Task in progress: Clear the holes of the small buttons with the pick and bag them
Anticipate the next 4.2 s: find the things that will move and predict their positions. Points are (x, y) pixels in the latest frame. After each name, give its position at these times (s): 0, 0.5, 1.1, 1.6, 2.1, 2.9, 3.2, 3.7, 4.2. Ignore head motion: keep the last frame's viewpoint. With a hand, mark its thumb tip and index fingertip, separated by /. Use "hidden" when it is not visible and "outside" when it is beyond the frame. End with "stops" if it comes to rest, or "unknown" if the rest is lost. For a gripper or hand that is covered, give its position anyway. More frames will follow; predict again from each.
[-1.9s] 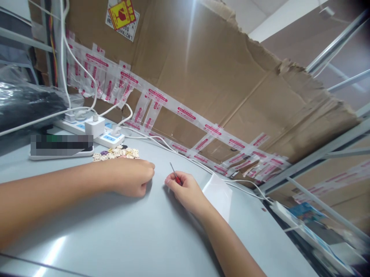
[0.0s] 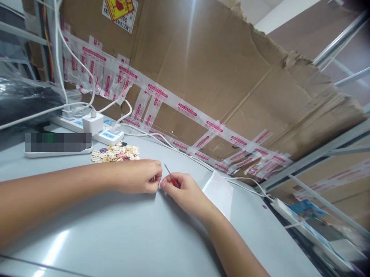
red-handled metal pick: (172, 178) (172, 178) (177, 174) (175, 174) (182, 171) stops
small cream button: hidden hidden (163, 178) (162, 178) (161, 170) (167, 164) (166, 167) stops
left hand: (155, 186)/(154, 186) (156, 183)/(153, 185) (163, 178)/(156, 182) (162, 178)/(156, 182) (163, 174)/(164, 174) (168, 168)/(167, 164) (167, 170)/(171, 164) stops
right hand: (162, 184)/(164, 191) (160, 182)/(166, 190) (163, 174)/(169, 181) (164, 178)/(166, 184) (169, 170)/(173, 175) (169, 169)/(172, 173) (169, 171)/(172, 174) stops

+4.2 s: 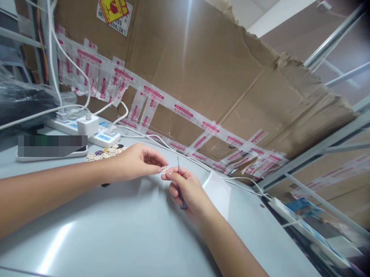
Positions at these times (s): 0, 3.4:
red-handled metal pick: (179, 171) (221, 210)
left hand: (164, 172)/(168, 168) (157, 184)/(166, 184)
right hand: (165, 174)/(169, 175) (190, 189)/(191, 204)

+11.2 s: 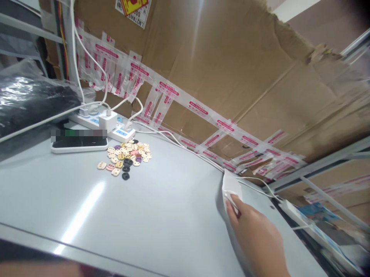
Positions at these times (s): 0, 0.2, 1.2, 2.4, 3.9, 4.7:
red-handled metal pick: hidden hidden hidden (201, 171) (195, 166) (192, 166)
small white bag: (232, 192) (253, 197) (230, 194) stops
right hand: (232, 205)/(230, 198) (263, 191)/(257, 184) (227, 194)/(231, 214) (193, 169)/(193, 185) (195, 170)/(193, 176) (193, 169)/(194, 176)

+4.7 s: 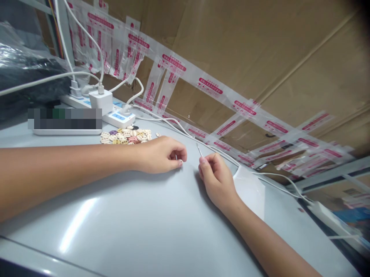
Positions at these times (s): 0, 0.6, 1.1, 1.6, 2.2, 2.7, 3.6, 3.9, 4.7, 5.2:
red-handled metal pick: (201, 155) (203, 155) hidden hidden (197, 155) (196, 156) (192, 163) (192, 165) (194, 164) (192, 168)
small cream button: (181, 162) (181, 164) (181, 161) (180, 161) (181, 160) (180, 157) (184, 152) (185, 152) (187, 152) (185, 158)
left hand: (182, 166)/(183, 165) (182, 167)/(184, 165) (182, 166)/(184, 164) (183, 165)/(184, 163) (183, 164)/(183, 162) (180, 158)/(183, 156) (187, 155)/(189, 151) (184, 158)/(189, 152) (191, 156)/(189, 152) (186, 162)/(187, 159)

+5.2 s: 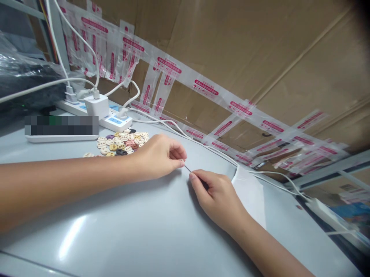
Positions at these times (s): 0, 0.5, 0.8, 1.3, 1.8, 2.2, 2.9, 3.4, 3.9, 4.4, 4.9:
red-handled metal pick: (190, 171) (189, 174) (189, 172) (205, 167) (206, 167) (207, 166) (203, 169) stops
small cream button: (183, 161) (179, 165) (180, 163) (191, 169) (191, 170) (191, 169) (190, 174) (191, 173) (189, 172) stops
left hand: (184, 165)/(185, 162) (178, 166)/(182, 170) (176, 164)/(182, 166) (192, 171)/(194, 168) (190, 168)/(192, 167) (189, 168)/(188, 171) (186, 174)/(183, 178) (184, 172)/(185, 176) (187, 171)/(185, 174) (188, 170)/(186, 173) (190, 171)/(186, 173)
right hand: (192, 176)/(196, 192) (192, 180)/(200, 196) (192, 178)/(200, 193) (190, 169)/(191, 177) (192, 169)/(194, 178) (193, 168)/(195, 177) (189, 173)/(192, 181) stops

